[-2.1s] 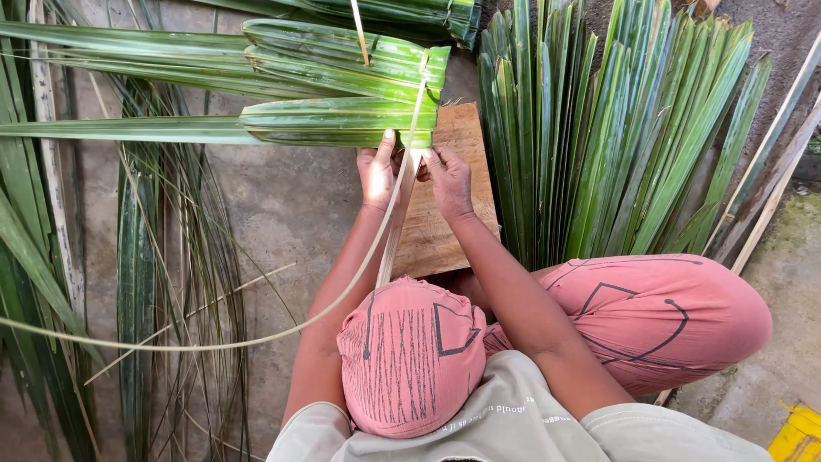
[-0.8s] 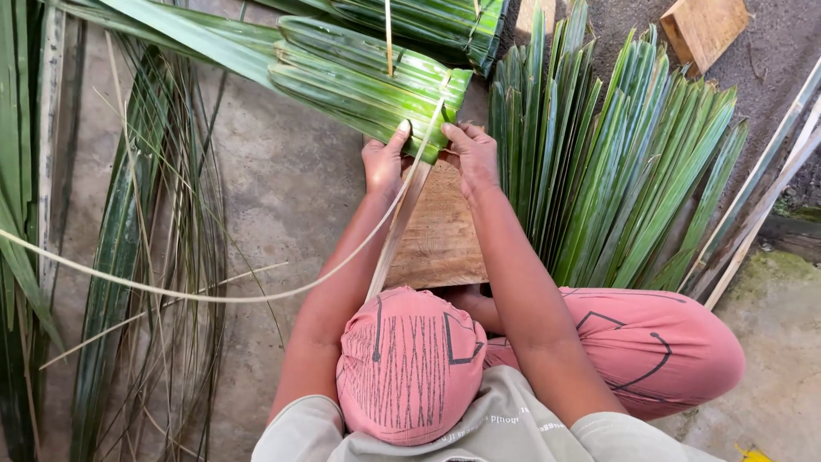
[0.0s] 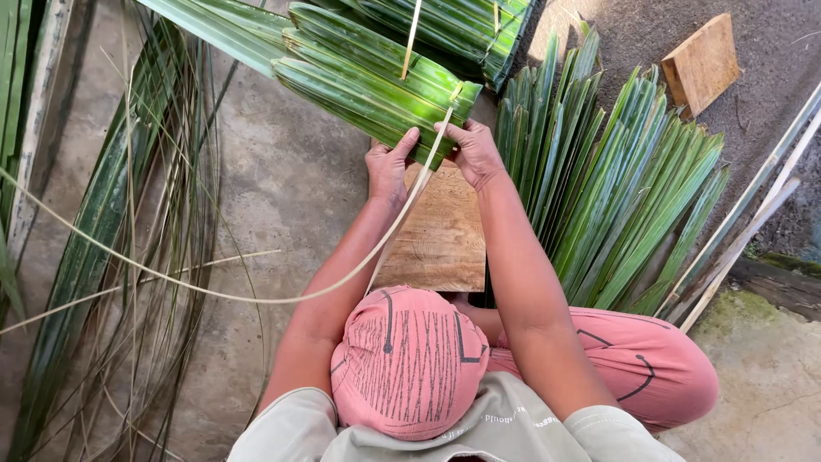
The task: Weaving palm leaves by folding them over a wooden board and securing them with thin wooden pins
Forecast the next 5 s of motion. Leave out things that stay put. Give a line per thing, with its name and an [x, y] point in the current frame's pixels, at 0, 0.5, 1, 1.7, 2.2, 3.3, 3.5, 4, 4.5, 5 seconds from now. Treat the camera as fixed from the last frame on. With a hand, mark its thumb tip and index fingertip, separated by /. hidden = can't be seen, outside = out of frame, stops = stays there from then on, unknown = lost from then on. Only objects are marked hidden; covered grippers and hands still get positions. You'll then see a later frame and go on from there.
left hand: [416, 131]/[409, 135] [409, 150]/[400, 160] [414, 151]/[407, 160] [410, 136]/[396, 148] [399, 117]/[394, 119] [360, 99]/[351, 107] [327, 98]/[324, 110] [332, 105]/[324, 110] [335, 103]/[292, 99] [309, 86]/[292, 84]
right hand: [434, 127]/[440, 114] [438, 124]/[439, 124] [445, 146]/[445, 145] [439, 136]/[442, 136] [425, 131]/[436, 129] [425, 128]/[437, 124] [428, 128]/[440, 125] [434, 128]/[445, 125] [429, 130]/[441, 126] [422, 131]/[432, 129]

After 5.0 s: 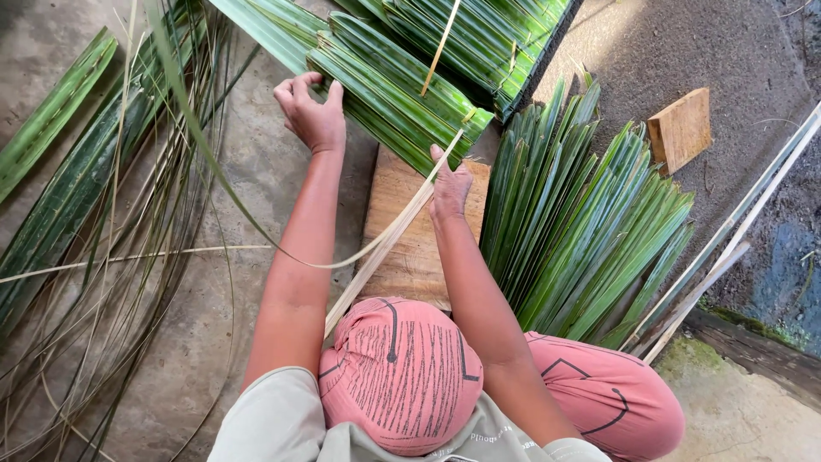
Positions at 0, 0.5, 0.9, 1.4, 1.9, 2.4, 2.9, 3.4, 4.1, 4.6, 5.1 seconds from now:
folded palm leaf panel on a wooden slat: [398, 92] [394, 92] [395, 94] [388, 92] [389, 91] [380, 91] [371, 98] [377, 94] [397, 82] [404, 81] [403, 74]
left hand: [335, 83]/[319, 78] [333, 85]/[280, 89] [439, 134]/[424, 133] [434, 129]/[419, 131] [439, 138]/[423, 138] [425, 139]/[419, 135] [427, 152]/[420, 147] [422, 138]/[415, 137] [441, 113]/[424, 120] [448, 115]/[428, 119] [454, 119]/[436, 118]
right hand: [435, 150]/[442, 150] [433, 150]/[441, 151] [432, 149]/[439, 150] [452, 146]/[450, 143] [448, 152]/[447, 146] [434, 111]/[461, 106] [426, 123]/[427, 108] [420, 123]/[431, 101] [510, 132]/[479, 142] [466, 139]/[465, 153] [463, 141]/[462, 131]

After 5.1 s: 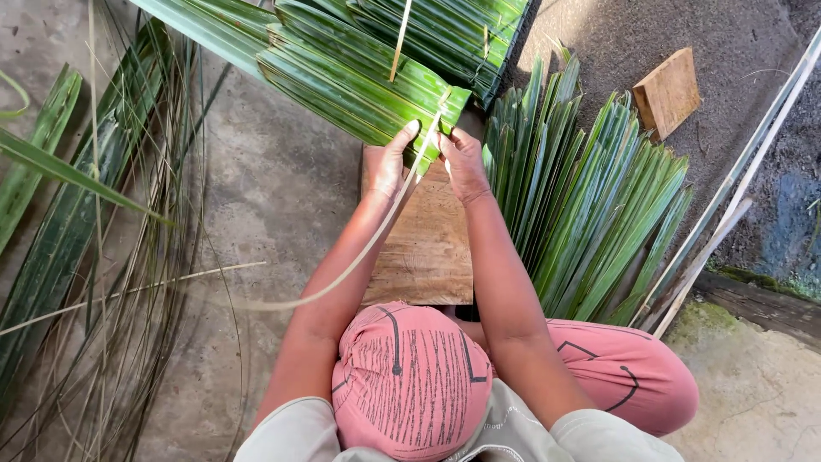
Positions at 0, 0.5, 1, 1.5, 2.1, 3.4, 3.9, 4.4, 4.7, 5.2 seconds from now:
folded palm leaf panel on a wooden slat: [362, 77] [358, 80] [343, 81] [336, 88] [341, 89] [333, 86] [342, 91] stops
long thin stitching strip: [282, 305] [282, 305] [282, 305] [329, 365] [363, 305] [294, 362] [295, 339] [233, 358] [184, 387] [116, 418]
left hand: [420, 116]/[403, 117] [415, 120]/[397, 127] [396, 128]/[395, 128] [399, 133]/[396, 133] [400, 119]/[387, 127] [405, 127]/[392, 129] [397, 122]/[390, 131] [395, 142]/[383, 150] [404, 138]/[388, 145] [402, 135]/[386, 139]
right hand: [436, 134]/[434, 125] [423, 132]/[427, 121] [410, 88]/[421, 65] [380, 82]/[390, 76] [446, 135]/[439, 139] [408, 129]/[418, 128] [425, 142]/[432, 130] [415, 144]/[417, 137] [426, 143]/[424, 138] [406, 144]/[407, 141]

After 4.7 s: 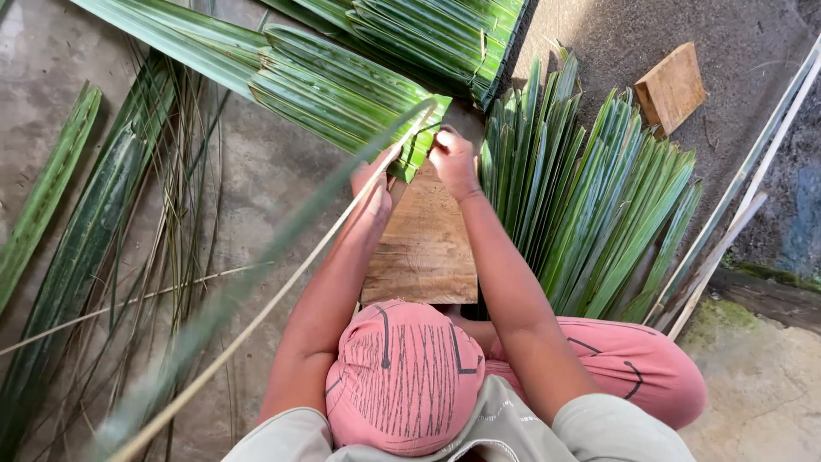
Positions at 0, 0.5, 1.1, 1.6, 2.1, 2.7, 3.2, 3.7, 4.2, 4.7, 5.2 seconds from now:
folded palm leaf panel on a wooden slat: [346, 98] [348, 94] [348, 96] [351, 96] [353, 98] [357, 87] [361, 80] [351, 100] [306, 95] [349, 86] [314, 84]
long thin stitching strip: [192, 389] [125, 420] [116, 300] [121, 334] [89, 372] [318, 283] [330, 250] [393, 154] [322, 223] [417, 114] [431, 182]
left hand: [406, 143]/[390, 151] [403, 140]/[388, 145] [400, 142]/[385, 151] [398, 150]/[383, 147] [408, 146]/[395, 145] [408, 132]/[396, 139] [416, 132]/[404, 143] [402, 141]/[396, 140] [348, 124]/[363, 126] [372, 132]/[377, 144] [359, 111]/[360, 114]
right hand: [427, 148]/[425, 144] [407, 150]/[409, 147] [426, 137]/[415, 143] [425, 130]/[419, 133] [430, 130]/[426, 133] [410, 150]/[417, 140] [391, 220]/[391, 217] [551, 404]/[564, 447] [203, 197]/[176, 196] [237, 126]/[226, 114] [341, 103]/[342, 100]

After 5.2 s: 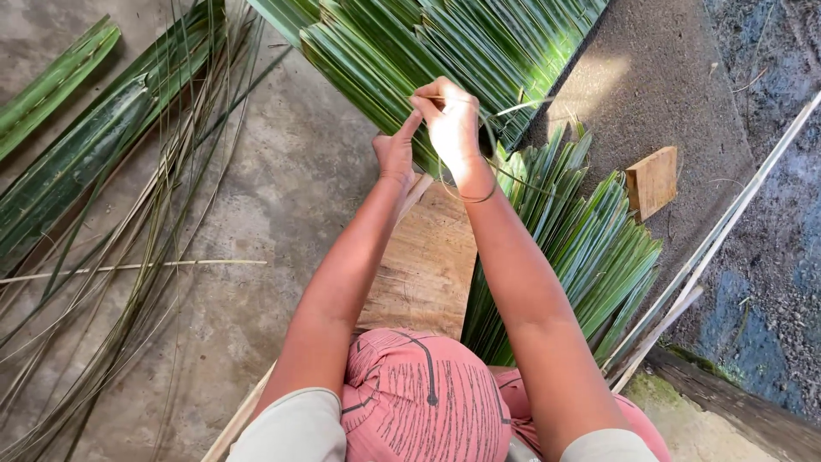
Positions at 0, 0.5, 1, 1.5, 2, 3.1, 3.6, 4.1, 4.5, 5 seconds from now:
folded palm leaf panel on a wooden slat: [378, 77] [382, 74] [395, 83] [442, 90] [442, 100] [440, 105] [439, 100] [443, 103] [451, 101] [449, 107]
long thin stitching strip: [475, 199] [534, 179] [499, 148] [452, 176] [453, 181] [399, 138] [479, 14] [372, 193] [462, 69] [468, 158]
left hand: [415, 114]/[411, 118] [422, 119]/[415, 122] [422, 128]/[415, 136] [479, 148]/[459, 161] [461, 147]/[447, 151] [461, 143]/[441, 149] [459, 140]/[441, 146] [466, 139]/[444, 147] [469, 144]/[454, 152] [465, 148]/[448, 141]
right hand: [416, 101]/[418, 98] [413, 108]/[411, 104] [431, 148]/[426, 127] [473, 176]/[472, 174] [446, 233]/[466, 195] [440, 241]/[448, 244] [455, 197]/[465, 196] [430, 245]/[443, 206] [458, 170]/[466, 175] [463, 205]/[455, 225]

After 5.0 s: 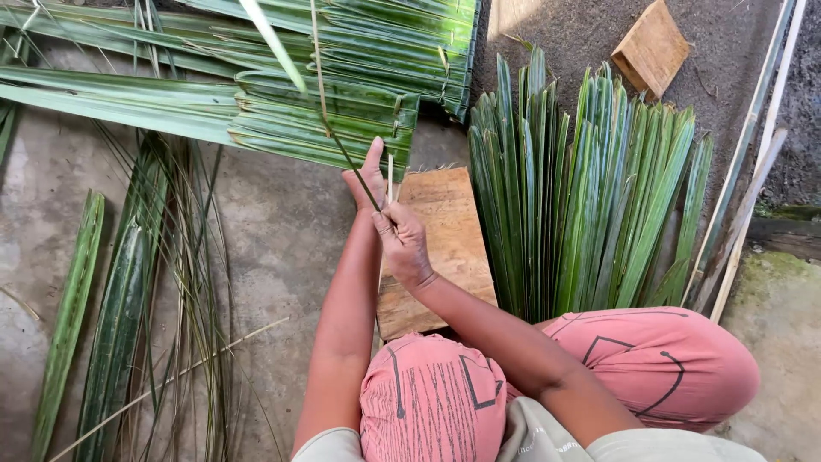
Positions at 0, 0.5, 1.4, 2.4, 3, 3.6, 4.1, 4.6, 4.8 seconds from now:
folded palm leaf panel on a wooden slat: [323, 123] [327, 125] [292, 148] stops
long thin stitching strip: [353, 167] [378, 241] [327, 280] [313, 326] [313, 310] [307, 294] [272, 369] stops
single green palm leaf: hidden hidden hidden [506, 162] [509, 151] [619, 227] [405, 227] [399, 218] [397, 217]
left hand: [381, 140]/[366, 140] [380, 134]/[373, 142] [288, 287]/[288, 276] [305, 267]/[304, 257] [309, 264]/[308, 253] [332, 269]/[335, 257] [301, 229]/[318, 228] [304, 204]/[304, 206] [307, 204]/[307, 206]
right hand: [374, 212]/[378, 234] [369, 233]/[379, 242] [457, 185]/[460, 178] [485, 199]/[504, 203] [514, 195]/[516, 191] [572, 213]/[563, 203] [382, 215]/[384, 213] [388, 218]/[389, 200] [383, 218]/[385, 198]

